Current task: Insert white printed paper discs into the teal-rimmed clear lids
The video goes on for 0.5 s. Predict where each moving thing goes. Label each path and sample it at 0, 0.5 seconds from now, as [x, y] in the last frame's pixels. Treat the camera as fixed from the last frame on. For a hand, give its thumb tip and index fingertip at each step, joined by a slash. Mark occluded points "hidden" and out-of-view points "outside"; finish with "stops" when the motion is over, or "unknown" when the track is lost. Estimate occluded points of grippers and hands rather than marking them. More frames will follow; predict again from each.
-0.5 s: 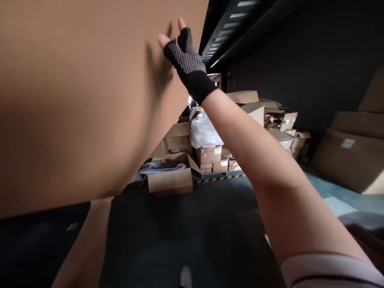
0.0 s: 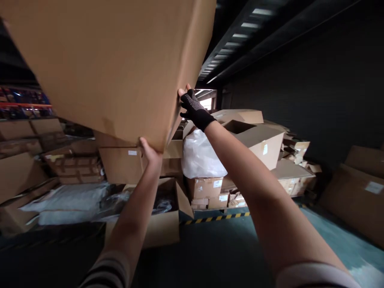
large brown cardboard box: [123, 72] [151, 115]
left hand: [149, 135]/[151, 133] [177, 149]/[178, 151]
right hand: [180, 92]/[186, 83] [187, 140]/[189, 135]

